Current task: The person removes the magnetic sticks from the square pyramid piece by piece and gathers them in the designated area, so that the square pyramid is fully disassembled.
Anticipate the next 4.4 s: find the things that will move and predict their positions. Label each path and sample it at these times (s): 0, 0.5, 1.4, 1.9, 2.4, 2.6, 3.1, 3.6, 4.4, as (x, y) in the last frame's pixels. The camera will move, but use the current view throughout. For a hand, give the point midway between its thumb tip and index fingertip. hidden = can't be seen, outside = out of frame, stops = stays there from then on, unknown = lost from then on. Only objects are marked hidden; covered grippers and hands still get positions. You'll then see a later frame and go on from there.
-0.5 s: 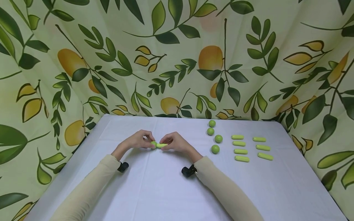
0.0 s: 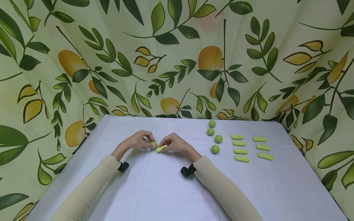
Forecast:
light green magnetic stick: (161, 148) (169, 144) (191, 142) (206, 142) (223, 142) (228, 143) (245, 146) (260, 155) (268, 164)
right hand: (161, 149) (168, 146) (191, 144) (206, 144) (225, 144) (231, 145) (247, 147) (264, 156) (272, 166)

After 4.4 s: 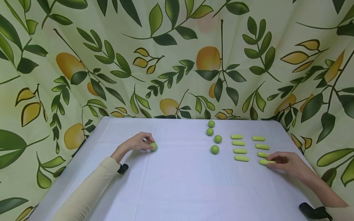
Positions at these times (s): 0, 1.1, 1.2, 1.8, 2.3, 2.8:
green magnetic ball: (154, 147) (161, 146) (165, 145) (188, 143) (200, 142) (207, 141)
left hand: (154, 147) (163, 146) (166, 145) (190, 143) (202, 142) (210, 141)

